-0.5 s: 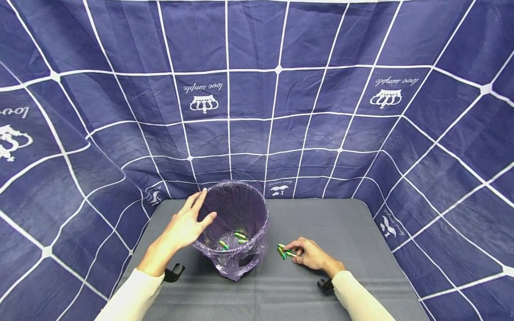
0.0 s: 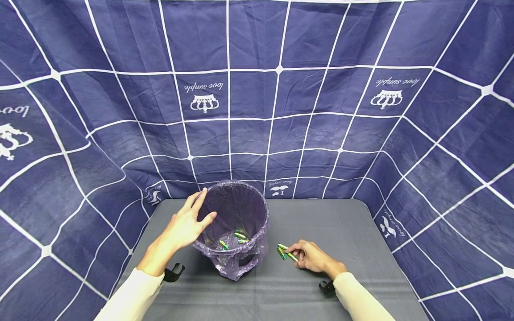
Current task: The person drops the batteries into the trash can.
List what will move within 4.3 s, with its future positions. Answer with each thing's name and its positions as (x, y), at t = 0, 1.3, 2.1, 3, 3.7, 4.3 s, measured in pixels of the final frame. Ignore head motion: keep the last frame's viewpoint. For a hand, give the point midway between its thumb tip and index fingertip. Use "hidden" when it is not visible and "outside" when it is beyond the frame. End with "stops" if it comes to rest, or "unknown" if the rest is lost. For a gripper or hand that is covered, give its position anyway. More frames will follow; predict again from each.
green and gold battery: (292, 257) (297, 260) (296, 250) (288, 225) (278, 200) (248, 187)
right hand: (288, 264) (293, 268) (293, 256) (284, 231) (273, 205) (242, 192)

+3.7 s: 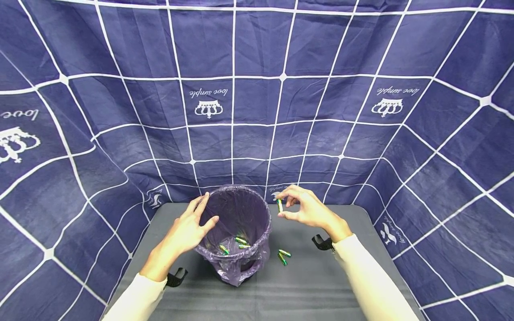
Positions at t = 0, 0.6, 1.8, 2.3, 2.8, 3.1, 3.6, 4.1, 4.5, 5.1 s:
green and gold battery: (280, 205) (251, 192) (232, 246) hidden hidden hidden hidden hidden hidden hidden
right hand: (275, 209) (245, 196) (223, 193) (245, 191) (265, 196) (273, 213) (283, 246) (285, 260) stops

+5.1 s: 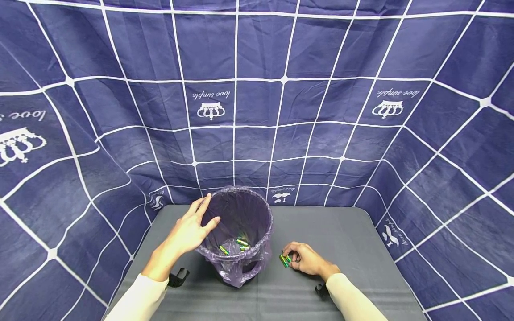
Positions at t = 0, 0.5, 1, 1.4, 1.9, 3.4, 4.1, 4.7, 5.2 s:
green and gold battery: (288, 259) (289, 260) (292, 261) (293, 249) (289, 225) (235, 184) (228, 246) stops
right hand: (286, 265) (287, 266) (288, 267) (289, 255) (285, 230) (229, 188) (254, 191) (272, 205) (278, 228)

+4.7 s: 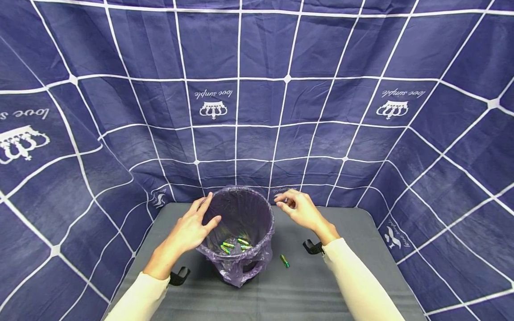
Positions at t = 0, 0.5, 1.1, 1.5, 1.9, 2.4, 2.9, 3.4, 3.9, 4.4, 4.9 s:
green and gold battery: (285, 260) (285, 260) (285, 260) (286, 262) (288, 263) (289, 263) (290, 258) (291, 249) (294, 240) (295, 229) (293, 220)
right hand: (273, 205) (280, 228) (281, 261) (282, 268) (284, 267) (285, 267) (286, 262) (288, 253) (291, 243) (291, 232) (290, 223)

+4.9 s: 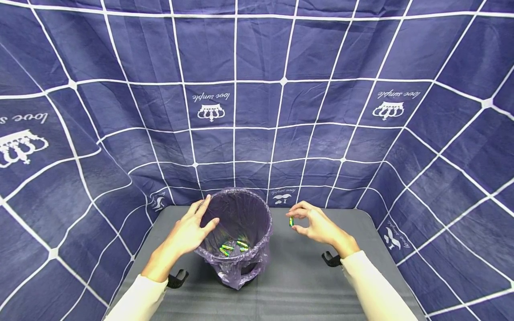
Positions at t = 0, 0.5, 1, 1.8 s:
green and gold battery: (291, 221) (286, 212) (278, 203) (255, 194)
right hand: (288, 225) (284, 214) (274, 205) (251, 197)

